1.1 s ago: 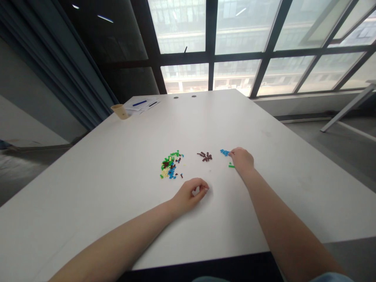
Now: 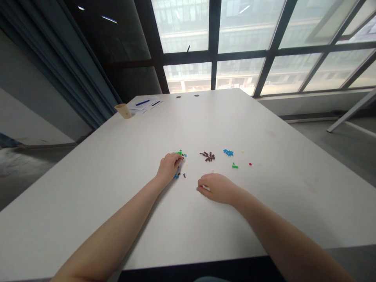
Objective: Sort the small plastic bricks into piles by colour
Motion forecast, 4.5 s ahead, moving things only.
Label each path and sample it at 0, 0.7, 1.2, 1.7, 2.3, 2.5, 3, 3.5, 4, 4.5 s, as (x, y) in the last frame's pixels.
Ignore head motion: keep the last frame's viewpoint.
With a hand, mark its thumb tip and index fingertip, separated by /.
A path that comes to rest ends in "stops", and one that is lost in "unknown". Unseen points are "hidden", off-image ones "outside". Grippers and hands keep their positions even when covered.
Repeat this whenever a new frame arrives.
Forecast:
brown brick: (187, 166) (196, 173) (197, 175) (199, 176) (216, 159) (215, 158) (214, 159) hidden hidden hidden
brown brick: (183, 158) (183, 158) (183, 158) (183, 158) (183, 158) (183, 158) (183, 158) (183, 158) (182, 161) (193, 164)
left hand: (181, 160)/(184, 161) (196, 172)/(197, 168) (198, 173)/(198, 170) (200, 175)/(199, 172) (211, 210)/(214, 212) (212, 206)/(212, 207) (177, 159)/(181, 157) (181, 162)/(184, 161) (182, 162)/(185, 162) (192, 165)/(193, 161)
right hand: (200, 188)/(202, 192) (199, 190)/(203, 194) (201, 183)/(201, 183) (202, 177)/(200, 179) (217, 157)/(217, 159) (217, 158)/(216, 160) (206, 182)/(199, 184) (204, 184)/(197, 187) stops

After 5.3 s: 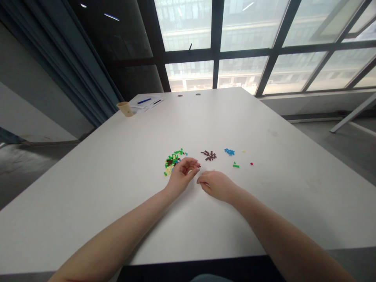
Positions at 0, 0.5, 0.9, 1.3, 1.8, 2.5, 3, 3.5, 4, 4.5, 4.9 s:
brown brick: (199, 166) (200, 167) (200, 167) (205, 167) (216, 158) (215, 158) hidden hidden hidden hidden hidden
left hand: (200, 168)/(197, 163) (199, 170)/(197, 163) (200, 169)/(196, 161) (202, 173)/(199, 163) (212, 205)/(217, 207) (179, 157)/(182, 156) (180, 161)/(183, 163) (179, 160)/(182, 162) (176, 160)/(180, 160) (178, 157)/(183, 157) (179, 158)/(184, 157)
right hand: (203, 183)/(197, 186) (204, 183)/(198, 185) (206, 171)/(200, 165) (208, 168)/(203, 168) (219, 158)/(216, 157) (212, 167)/(211, 170) (201, 186)/(203, 191) stops

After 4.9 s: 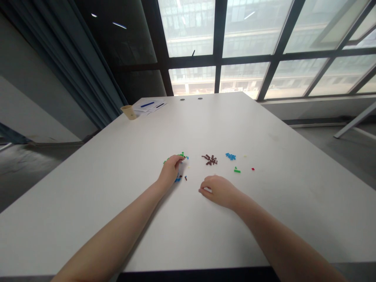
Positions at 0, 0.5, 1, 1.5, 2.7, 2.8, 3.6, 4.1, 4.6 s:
brown brick: (183, 158) (192, 168) (194, 170) (199, 178) (216, 162) (216, 162) (216, 162) hidden hidden
brown brick: hidden hidden hidden hidden hidden hidden hidden (191, 162) (205, 179)
left hand: (180, 161)/(185, 161) (193, 170)/(191, 168) (197, 173)/(194, 171) (200, 178)/(201, 178) (171, 156)/(174, 153) (174, 158)/(177, 157) (179, 160)/(180, 160) (191, 166)/(192, 164) (206, 183)/(206, 179)
right hand: (201, 190)/(203, 194) (202, 190)/(203, 195) (203, 176)/(200, 173) (201, 179)/(197, 177) (218, 162)/(217, 164) (218, 162)/(217, 163) (195, 198)/(195, 200) stops

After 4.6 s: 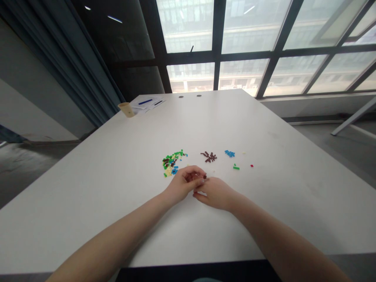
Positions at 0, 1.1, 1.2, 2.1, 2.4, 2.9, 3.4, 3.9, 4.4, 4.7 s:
brown brick: (204, 177) (200, 172) (199, 172) (205, 155) hidden hidden hidden hidden hidden hidden
brown brick: hidden hidden hidden hidden hidden (173, 164) (196, 169) (203, 173) (204, 178) (205, 178)
left hand: (205, 181)/(205, 177) (200, 173)/(202, 171) (200, 173)/(202, 171) (169, 157)/(170, 157) (168, 159)/(170, 159) (172, 166)/(174, 165) (195, 170)/(196, 168) (204, 176)/(203, 173) (204, 180)/(204, 177) (206, 181)/(204, 178)
right hand: (196, 194)/(197, 196) (203, 173)/(200, 172) (203, 173)/(198, 171) (209, 159)/(204, 158) (210, 158)/(209, 161) (210, 183)/(213, 188) (211, 180)/(213, 186) (212, 180)/(214, 185) (210, 178)/(207, 175) (209, 180)/(206, 179)

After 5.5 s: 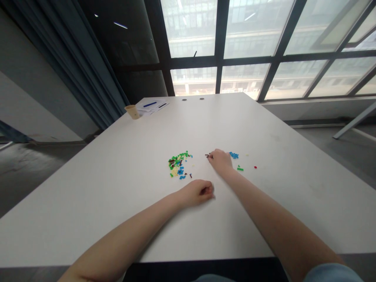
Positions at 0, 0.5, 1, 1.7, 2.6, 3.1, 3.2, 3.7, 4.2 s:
blue brick: (186, 161) (186, 161) hidden hidden (213, 184) (213, 183) (213, 183) (214, 185) (241, 159)
left hand: (213, 197)/(208, 197) (212, 193)/(210, 194) (198, 168)/(200, 170) (184, 161)/(186, 162) (213, 184)/(215, 183) (212, 184)/(214, 183) (213, 184)/(213, 183) (214, 184)/(215, 185) (221, 190)/(223, 193)
right hand: (210, 156)/(210, 159) (214, 161)/(215, 165) (215, 183)/(219, 186) (216, 191)/(222, 195) (214, 190)/(220, 194) (216, 189)/(222, 192) (219, 179)/(222, 183) (217, 185)/(212, 186) (243, 159)/(242, 160)

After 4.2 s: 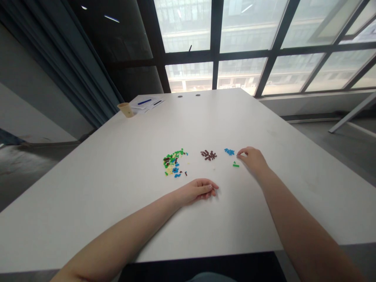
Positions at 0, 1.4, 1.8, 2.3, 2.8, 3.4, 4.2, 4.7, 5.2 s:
cream brick: (189, 164) (188, 163) (195, 162) (204, 173) (206, 176) (211, 175) (244, 149) (245, 152) (245, 152)
left hand: (215, 187)/(218, 190) (188, 163)/(189, 164) (196, 163)/(195, 162) (205, 174)/(205, 172) (208, 178)/(207, 175) (207, 177)/(212, 179) (213, 184)/(213, 184) (192, 175)/(188, 171) (187, 173)/(186, 172)
right hand: (239, 155)/(238, 156) (218, 192)/(227, 190) (219, 191)/(226, 189) (218, 191)/(227, 189) (217, 188)/(225, 188) (214, 175)/(211, 176) (244, 149)/(245, 152) (222, 192)/(225, 195) (221, 192)/(226, 194)

